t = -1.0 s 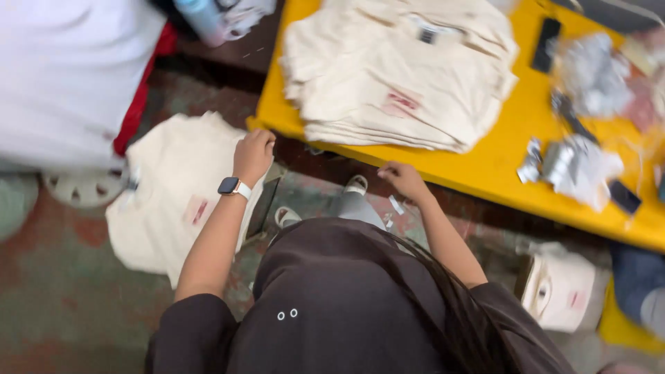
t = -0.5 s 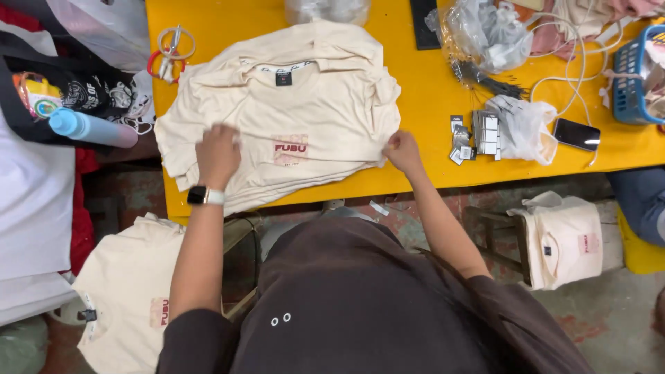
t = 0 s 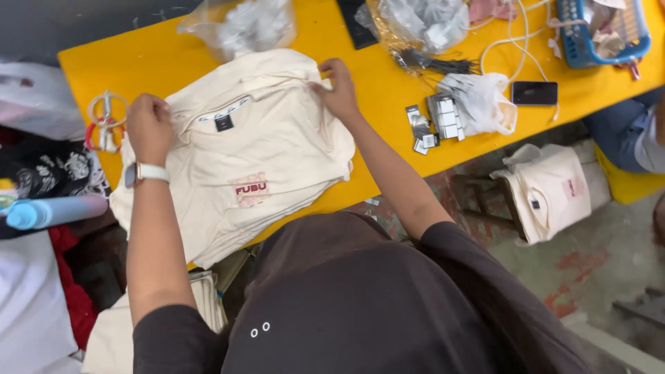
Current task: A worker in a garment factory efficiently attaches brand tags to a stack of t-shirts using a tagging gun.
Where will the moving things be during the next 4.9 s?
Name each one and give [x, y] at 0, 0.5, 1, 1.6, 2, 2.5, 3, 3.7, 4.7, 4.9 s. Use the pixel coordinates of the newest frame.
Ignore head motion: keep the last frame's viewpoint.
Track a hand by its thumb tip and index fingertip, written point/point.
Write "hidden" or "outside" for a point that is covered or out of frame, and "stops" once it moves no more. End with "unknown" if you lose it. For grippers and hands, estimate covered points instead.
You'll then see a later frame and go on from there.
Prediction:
small barcode tag: hidden [424, 144] [396, 150] [394, 150] [408, 127] [377, 118] [375, 119] [354, 108] hidden hidden
long black-and-white hang tag: hidden hidden hidden [448, 117] [417, 137] [376, 136] [372, 136] [351, 127] hidden hidden
thin black string fastener: hidden hidden hidden hidden hidden hidden [476, 62] hidden [331, 103] [302, 102]
left hand: [162, 111]/[165, 109] [355, 164]/[356, 163] [393, 150]/[391, 148] [390, 149]/[390, 145] [404, 123]/[402, 123] [373, 115]/[371, 113] [370, 115]/[369, 111] [346, 108]/[345, 94] [287, 145]/[289, 131] [263, 153]/[265, 139]
right hand: [315, 84]/[326, 71] [424, 142]/[441, 148] [416, 136]/[418, 135] [451, 123]/[458, 123] [421, 140]/[430, 113] [458, 89]/[463, 82] [479, 60]/[483, 54] [405, 83]/[405, 75] [300, 133]/[312, 143] [276, 139]/[287, 147]

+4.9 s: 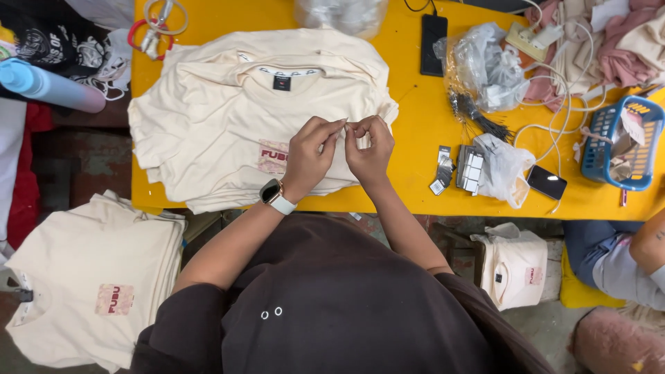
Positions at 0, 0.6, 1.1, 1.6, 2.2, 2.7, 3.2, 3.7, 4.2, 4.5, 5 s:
small barcode tag: hidden hidden [281, 127] [284, 139] [284, 139] [279, 121] [275, 102] [273, 102] [276, 108] [267, 107] [282, 113]
long black-and-white hang tag: hidden [261, 135] [273, 146] [271, 151] [271, 151] [271, 135] [272, 118] [269, 118] [269, 123] [263, 123] [276, 130]
thin black string fastener: [393, 104] [334, 106] [299, 107] [304, 126] [301, 116] [289, 99] [276, 81] [271, 82] hidden hidden hidden
left hand: [334, 133]/[345, 122] [298, 155]/[300, 158] [269, 115]/[270, 102] [280, 86]/[279, 86] [281, 85]/[282, 88] [298, 156]/[301, 151] [271, 84]/[273, 81] [273, 88]/[274, 85] [259, 97]/[253, 89] [139, 144]/[136, 152] [159, 186]/[152, 190]
right hand: [349, 126]/[358, 138] [304, 138]/[304, 136] [304, 80]/[300, 74] [298, 88]/[298, 73] [299, 93]/[291, 64] [268, 78]/[269, 75] [274, 71]/[267, 61] [269, 73]/[263, 71] [318, 87]/[322, 67] [385, 161]/[385, 177] [381, 178]/[384, 181]

